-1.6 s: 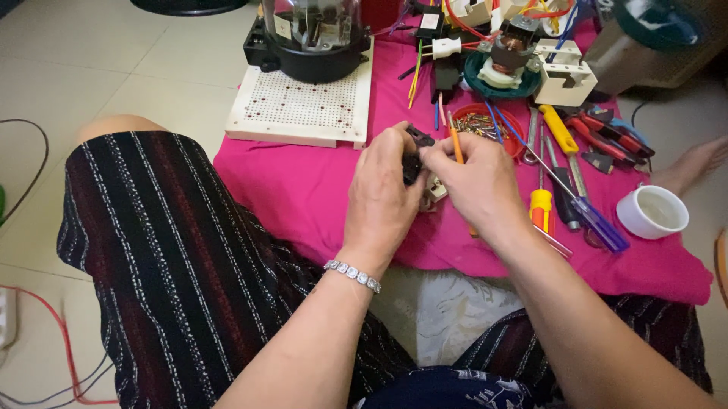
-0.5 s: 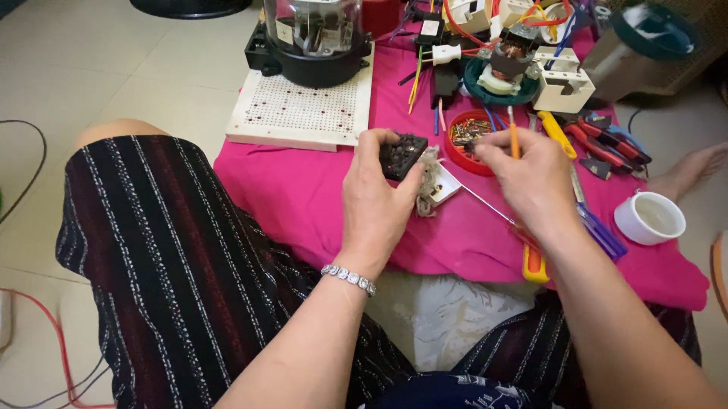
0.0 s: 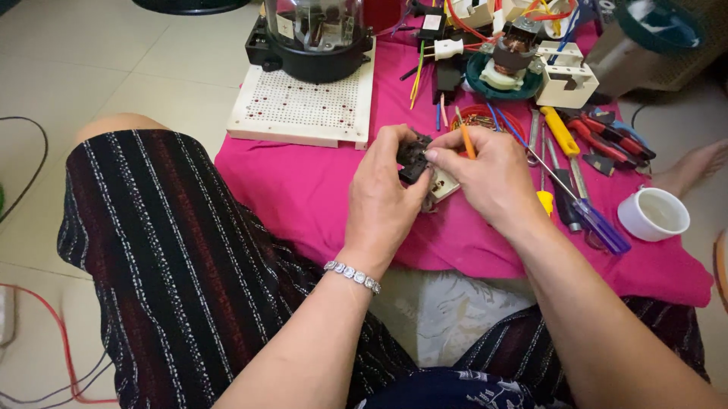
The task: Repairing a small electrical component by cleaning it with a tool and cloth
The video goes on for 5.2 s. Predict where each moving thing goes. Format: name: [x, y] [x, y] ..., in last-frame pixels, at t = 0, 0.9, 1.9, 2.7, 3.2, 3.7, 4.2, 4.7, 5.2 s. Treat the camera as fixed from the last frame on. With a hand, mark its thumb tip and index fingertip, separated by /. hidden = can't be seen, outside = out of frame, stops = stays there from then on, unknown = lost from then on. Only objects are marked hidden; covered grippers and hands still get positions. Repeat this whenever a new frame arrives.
black plastic socket base: [413, 158] [413, 155] [399, 149] [376, 157] [378, 158] [383, 155] [401, 151] [428, 155] [416, 146]
small orange screwdriver: [469, 143] [509, 126] [505, 208] [437, 167] [450, 162] [450, 157] [473, 192] [496, 174] [496, 177]
grey cleaning rag: [429, 198] [429, 198] [429, 198] [429, 198] [427, 177] [426, 182] [428, 185] [454, 193] [452, 190]
left hand: [431, 177]/[413, 139] [434, 170]/[407, 142] [381, 142]/[381, 152] [354, 147]/[359, 160] [356, 150]/[360, 161] [361, 145]/[368, 157] [373, 141]/[388, 152] [394, 142]/[414, 155] [386, 140]/[410, 155]
right hand: [435, 161]/[435, 150] [481, 129]/[477, 151] [475, 128]/[457, 147] [440, 170]/[444, 148] [458, 172]/[451, 150] [461, 162]/[433, 149] [441, 166]/[431, 137] [452, 149]/[453, 150] [450, 161]/[451, 158]

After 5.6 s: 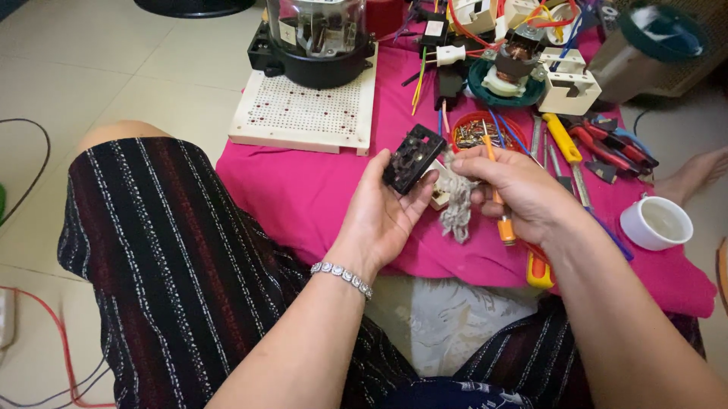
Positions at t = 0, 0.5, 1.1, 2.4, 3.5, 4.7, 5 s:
black plastic socket base: [413, 158] [433, 165] [421, 161] [426, 160] [404, 155] [391, 148] [391, 150]
small orange screwdriver: [496, 187] [481, 200] [468, 199] [477, 213] [455, 207] [468, 198] [464, 197]
grey cleaning rag: [457, 198] [447, 214] [443, 207] [440, 215] [428, 178] [421, 185] [419, 185]
left hand: [383, 146]/[408, 160] [401, 153]/[422, 167] [391, 151]/[407, 168] [397, 145]/[409, 163] [374, 152]/[395, 165] [361, 141]/[370, 156] [360, 141]/[368, 155]
right hand: [456, 167]/[457, 162] [456, 169]/[451, 180] [456, 148]/[436, 171] [449, 190]/[436, 184] [426, 165]/[423, 160] [445, 177]/[432, 163] [449, 179]/[434, 160]

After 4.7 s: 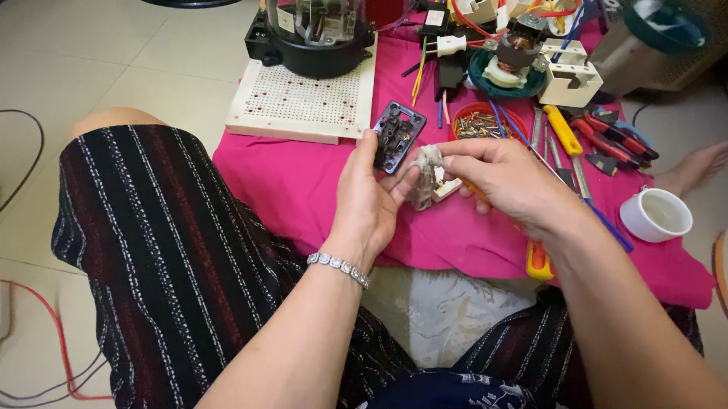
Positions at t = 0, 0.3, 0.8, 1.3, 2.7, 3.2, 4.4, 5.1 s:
black plastic socket base: [396, 137] [395, 139] [398, 138] [406, 139] [412, 141] [412, 149] [403, 150] [409, 152]
small orange screwdriver: [473, 189] [469, 188] [468, 188] [463, 186] hidden hidden [435, 160] [450, 139]
grey cleaning rag: [425, 174] [423, 174] [431, 176] [437, 175] [440, 169] [433, 176] [420, 177] [435, 139]
left hand: [365, 129]/[374, 145] [364, 129]/[372, 145] [367, 132]/[375, 146] [383, 134]/[392, 143] [393, 141]/[399, 140] [398, 143]/[403, 132] [382, 141]/[385, 137] [400, 148]/[398, 145]
right hand: [450, 166]/[437, 153] [454, 169]/[439, 150] [444, 161]/[431, 147] [445, 155]/[437, 143] [452, 149]/[448, 153] [453, 158]/[455, 161] [445, 167]/[445, 173] [434, 150]/[441, 139]

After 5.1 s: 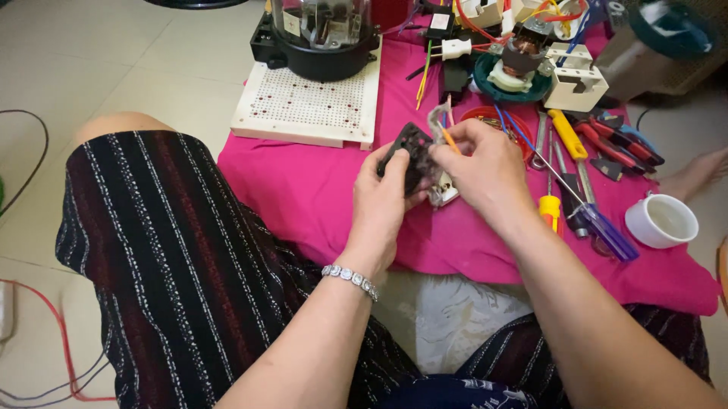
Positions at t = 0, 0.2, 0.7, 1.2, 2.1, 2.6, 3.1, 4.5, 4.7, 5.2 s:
black plastic socket base: [411, 155] [402, 156] [393, 153] [390, 154] [396, 148] [397, 145] [392, 142] [405, 130] stops
small orange screwdriver: [452, 142] [485, 128] [517, 135] [552, 133] [454, 180] [432, 157] [428, 162] [468, 182] [468, 183] [448, 197]
grey cleaning rag: [437, 142] [459, 146] [499, 159] [520, 159] [428, 172] [428, 172] [419, 173] [420, 183] [420, 180] [417, 172]
left hand: [402, 151]/[400, 147] [382, 145]/[390, 150] [373, 151]/[383, 147] [373, 153]/[382, 152] [402, 151]/[394, 141] [411, 152]/[399, 138] [397, 145]/[392, 135] [418, 151]/[390, 109] [411, 153]/[389, 107] [410, 152]/[386, 106]
right hand: [435, 153]/[443, 142] [468, 148]/[476, 138] [492, 152]/[514, 165] [532, 143]/[530, 149] [441, 164]/[438, 140] [440, 164]/[427, 145] [436, 170]/[418, 152] [464, 173]/[427, 151] [465, 175]/[426, 151] [436, 169]/[420, 140]

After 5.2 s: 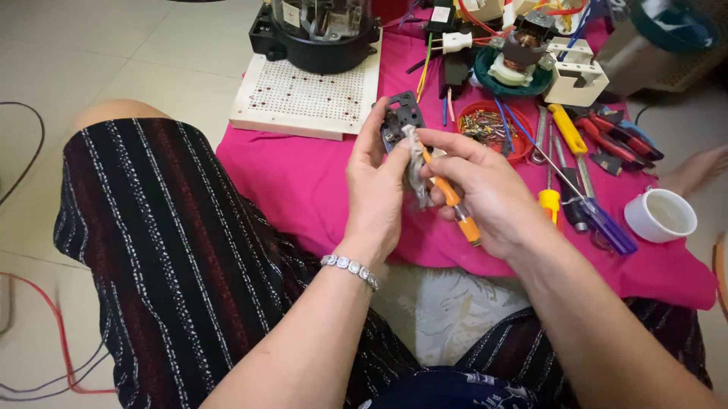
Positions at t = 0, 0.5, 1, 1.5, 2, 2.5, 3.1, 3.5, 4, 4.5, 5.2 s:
small orange screwdriver: [447, 191] [433, 151] hidden hidden hidden [424, 154] [438, 139] [447, 147] [436, 144] [436, 139] [426, 146]
grey cleaning rag: [416, 166] [426, 166] [425, 161] [417, 142] [414, 157] [412, 157] [423, 157] [414, 157] [424, 161] [426, 164] [423, 169]
left hand: [409, 146]/[385, 100] [417, 152]/[396, 102] [415, 148]/[389, 103] [414, 149]/[388, 108] [407, 152]/[383, 106] [401, 143]/[371, 102] [408, 144]/[380, 100] [404, 143]/[377, 102] [420, 157]/[400, 111] [422, 161]/[405, 114] [414, 157]/[392, 115]
right hand: [435, 163]/[419, 134] [449, 158]/[424, 136] [440, 153]/[418, 134] [437, 141]/[413, 122] [436, 165]/[412, 147] [435, 163]/[411, 147] [453, 152]/[430, 117] [466, 157]/[441, 128] [451, 157]/[422, 126] [448, 144]/[425, 127] [433, 151]/[419, 130]

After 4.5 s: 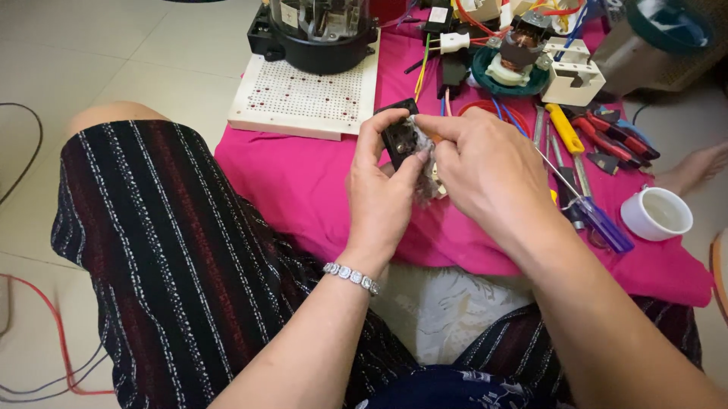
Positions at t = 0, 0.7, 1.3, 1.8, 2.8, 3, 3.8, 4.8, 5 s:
black plastic socket base: [399, 133] [392, 131] [389, 131] [395, 133] [399, 140] [400, 140] [401, 134] [414, 140] [413, 143]
grey cleaning rag: [424, 165] [422, 169] [415, 158] [424, 173] [421, 167] [427, 180] [431, 167] [441, 144] [438, 144]
left hand: [421, 161]/[404, 114] [412, 158]/[390, 115] [414, 157]/[392, 117] [418, 155]/[397, 112] [416, 166]/[407, 118] [420, 161]/[404, 115] [421, 154]/[371, 102] [427, 162]/[383, 108] [427, 161]/[381, 109]
right hand: [447, 144]/[424, 127] [432, 152]/[417, 130] [436, 155]/[408, 128] [438, 150]/[409, 123] [441, 153]/[406, 128] [444, 154]/[410, 130] [447, 147]/[411, 121] [469, 130]/[434, 108] [458, 137]/[420, 114]

